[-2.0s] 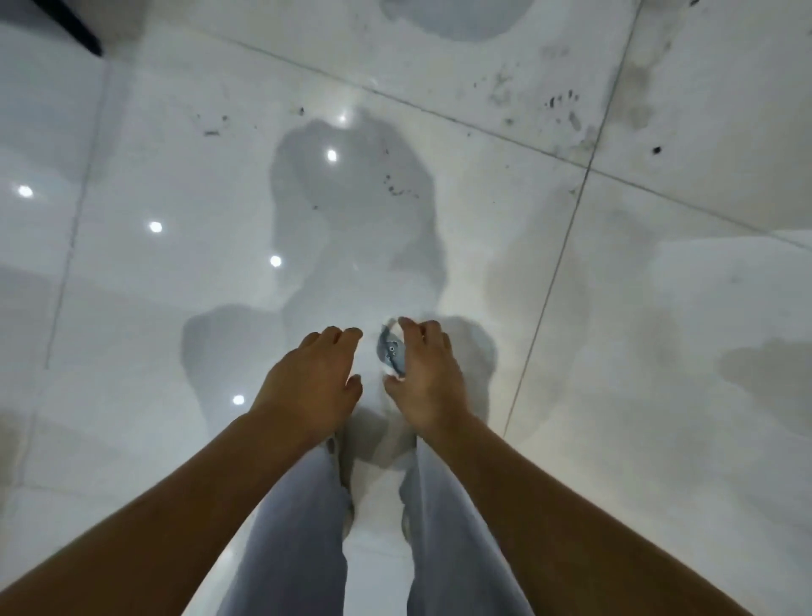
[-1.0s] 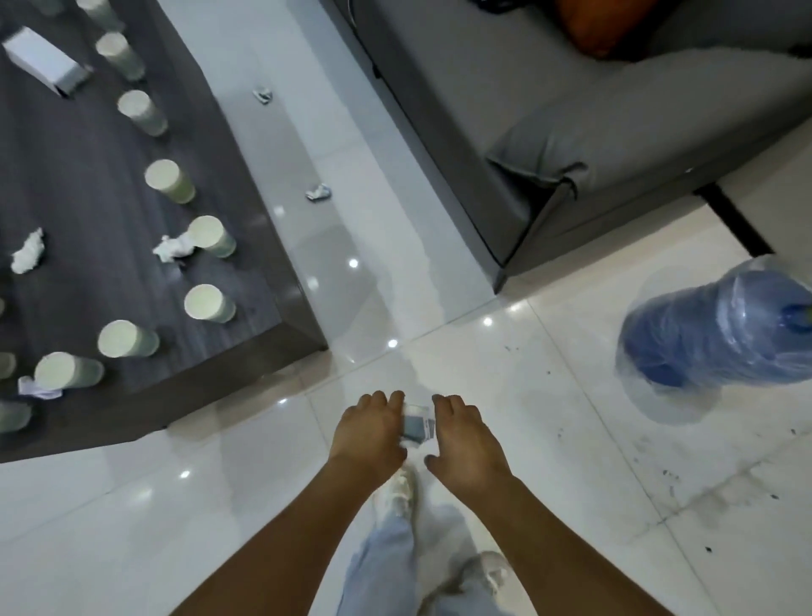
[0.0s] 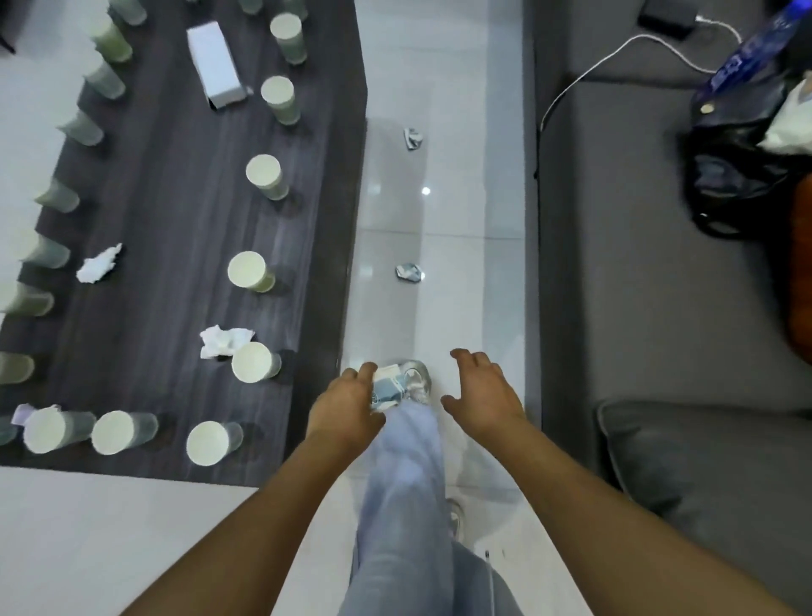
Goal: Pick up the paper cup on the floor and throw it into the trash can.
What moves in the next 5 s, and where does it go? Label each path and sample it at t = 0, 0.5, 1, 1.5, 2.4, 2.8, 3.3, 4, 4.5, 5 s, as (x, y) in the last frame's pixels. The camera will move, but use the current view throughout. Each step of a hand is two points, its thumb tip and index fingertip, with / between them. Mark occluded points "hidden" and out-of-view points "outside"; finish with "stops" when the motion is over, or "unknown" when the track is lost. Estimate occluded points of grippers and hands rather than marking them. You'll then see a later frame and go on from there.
crushed blue and white paper cup: (387, 386) (371, 241) (387, 248) (384, 280) (376, 235) (351, 218) (266, 580) outside outside outside
crushed blue and white paper cup: (409, 272) (409, 272) (409, 272) (409, 272) (396, 222) (380, 208) (261, 476) outside outside outside
left hand: (380, 407)/(374, 369) (368, 256)/(358, 237) (395, 254)/(375, 243) (388, 288)/(372, 275) (388, 242)/(359, 231) (374, 223)/(321, 221) (295, 571)/(214, 612) outside outside outside
right hand: (445, 391)/(452, 348) (432, 241)/(433, 218) (433, 234)/(424, 222) (413, 272)/(401, 258) (405, 221)/(382, 206) (397, 209)/(350, 193) (286, 463)/(206, 489) outside outside outside

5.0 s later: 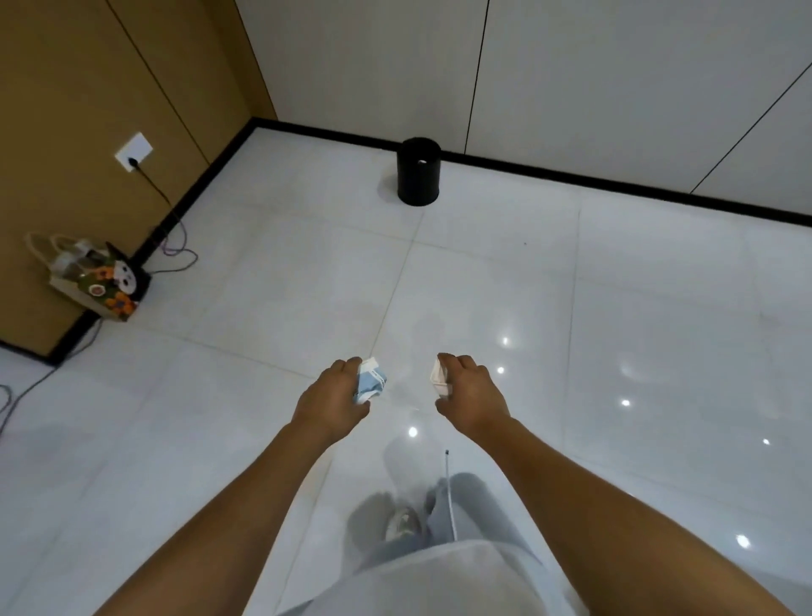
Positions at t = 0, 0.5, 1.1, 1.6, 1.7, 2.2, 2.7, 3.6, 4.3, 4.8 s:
crushed blue and white paper cup: (369, 380) (400, 200) (379, 88) (388, 50) (389, 49) (392, 50) (418, 60) hidden hidden hidden
crushed blue and white paper cup: (440, 377) (456, 206) (423, 99) (422, 72) (422, 69) (419, 65) hidden hidden hidden hidden
left hand: (367, 397)/(360, 360) (398, 208)/(394, 188) (378, 92)/(377, 79) (387, 53)/(385, 44) (389, 52)/(387, 43) (392, 52)/(391, 46) (415, 61)/(418, 56) (492, 49)/(502, 54) (592, 121)/(608, 131) (757, 166)/(774, 179)
right hand: (446, 397)/(441, 356) (459, 211)/(459, 187) (424, 100)/(423, 91) (419, 70)/(424, 60) (419, 66)/(425, 57) (412, 60)/(426, 55) (434, 63)/(446, 66) (490, 66)/(508, 73) (573, 151)/(590, 168) (726, 194)/(748, 214)

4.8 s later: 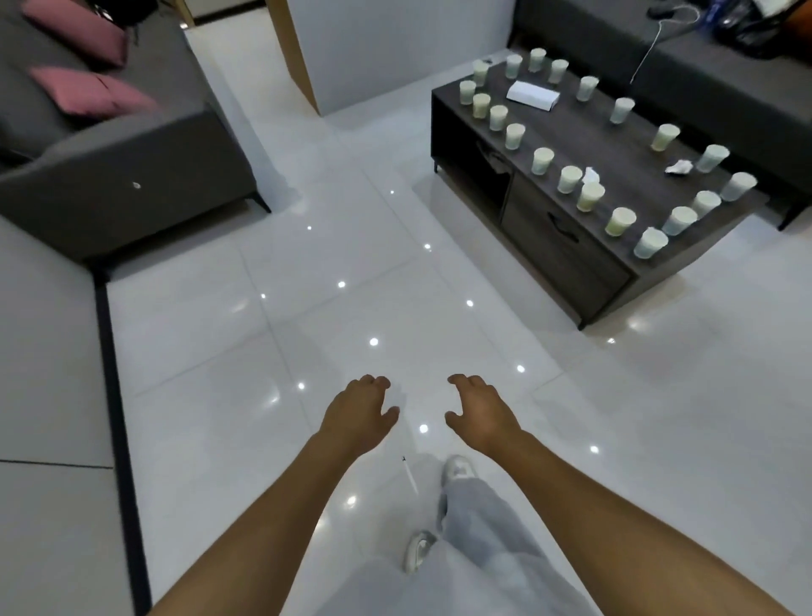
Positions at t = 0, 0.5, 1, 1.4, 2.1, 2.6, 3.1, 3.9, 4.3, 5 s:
left hand: (397, 401)/(386, 376) (405, 213)/(399, 207) (369, 104)/(366, 103) (364, 51)/(362, 52) outside outside outside outside outside (495, 12)/(495, 14)
right hand: (450, 410)/(451, 375) (440, 219)/(443, 203) (397, 116)/(401, 106) (388, 67)/(393, 61) outside outside outside outside outside (507, 17)/(511, 19)

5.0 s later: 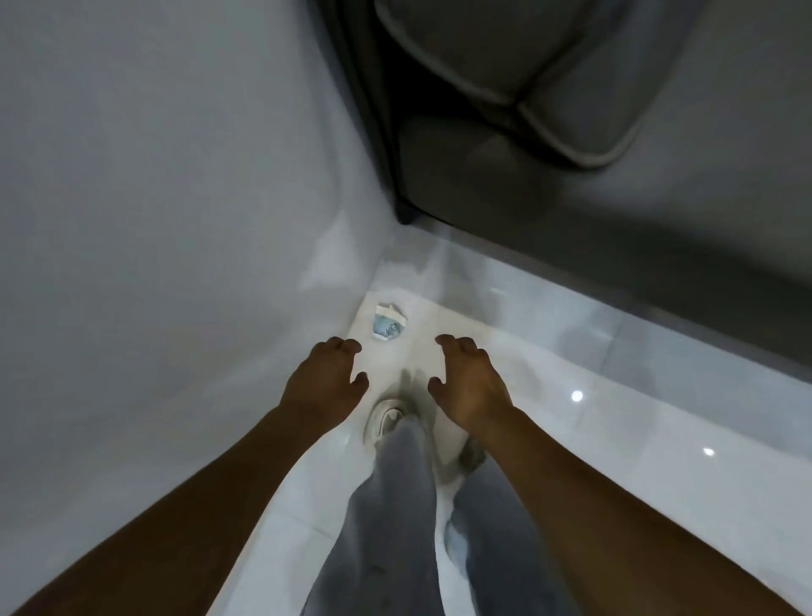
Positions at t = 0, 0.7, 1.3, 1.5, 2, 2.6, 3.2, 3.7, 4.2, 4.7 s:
crushed blue and white paper cup: (388, 323) (434, 342) (511, 375) (636, 440) outside outside outside outside outside hidden
crushed blue and white paper cup: (754, 593) (754, 593) (754, 593) (754, 593) (754, 593) (754, 593) (754, 593) (754, 593) outside hidden
left hand: (364, 366)/(357, 339) (362, 350)/(353, 334) (457, 362)/(452, 339) (562, 429)/(556, 384) outside outside outside (758, 595)/outside outside unknown
right hand: (436, 374)/(439, 333) (381, 338)/(377, 301) (502, 382)/(542, 328) (615, 450)/(690, 392) outside outside outside outside outside unknown

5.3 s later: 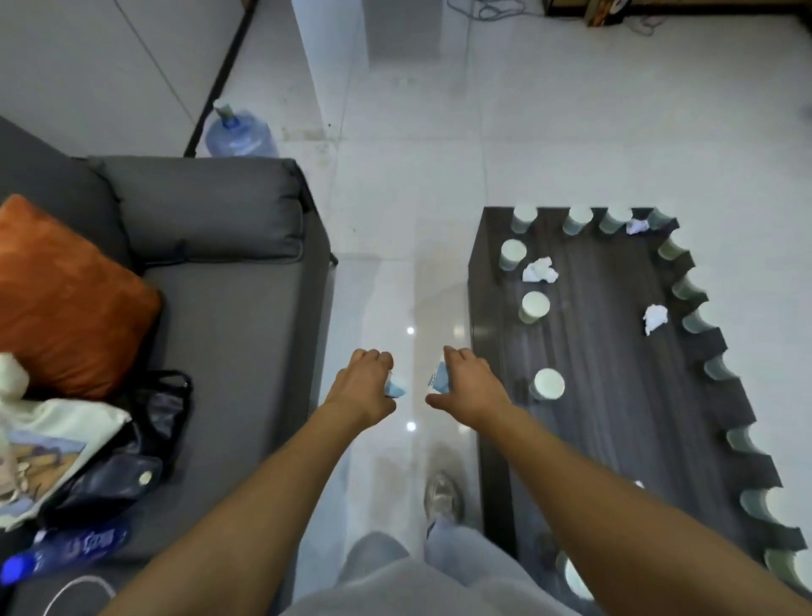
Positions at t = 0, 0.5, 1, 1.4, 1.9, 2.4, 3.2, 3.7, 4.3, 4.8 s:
crushed blue and white paper cup: (440, 377) (443, 202) (485, 110) (546, 56) (614, 2) outside outside outside outside outside
crushed blue and white paper cup: (393, 387) (398, 213) (453, 93) (515, 41) outside outside outside outside outside outside
left hand: (392, 398)/(390, 365) (395, 212)/(397, 196) (450, 90)/(454, 79) (512, 36)/(519, 30) outside outside outside outside outside outside
right hand: (426, 395)/(446, 344) (429, 207)/(454, 186) (472, 109)/(494, 104) (532, 54)/(555, 54) outside/(623, 5) outside outside outside outside outside

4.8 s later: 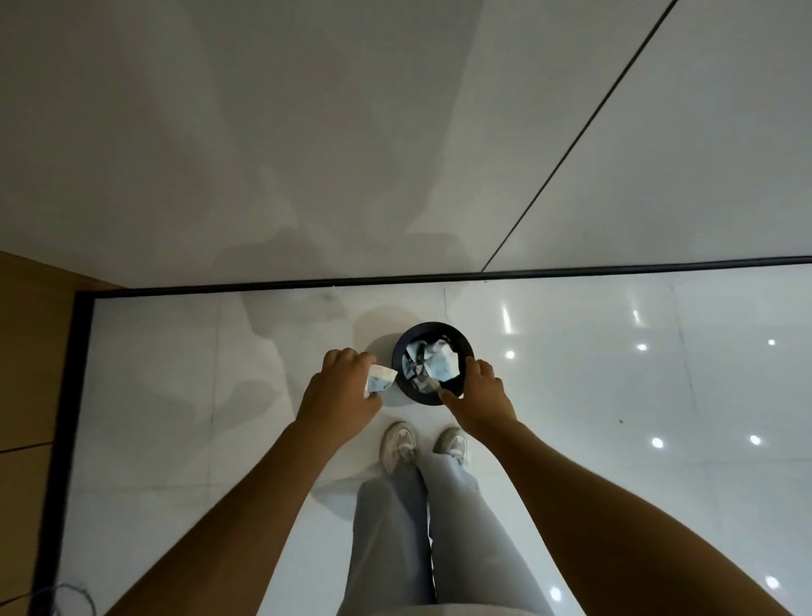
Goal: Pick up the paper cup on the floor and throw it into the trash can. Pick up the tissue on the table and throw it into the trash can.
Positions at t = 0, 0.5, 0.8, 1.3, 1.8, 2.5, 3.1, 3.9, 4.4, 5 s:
crushed blue and white paper cup: (379, 380) (457, 364) hidden hidden hidden hidden hidden hidden hidden hidden
left hand: (381, 387)/(372, 352) (458, 383)/(451, 351) (506, 391)/(504, 356) (688, 597)/(698, 558) outside outside outside outside outside outside
right hand: (441, 387)/(468, 355) (498, 395)/(509, 369) (557, 429)/(568, 401) outside outside outside outside outside outside outside

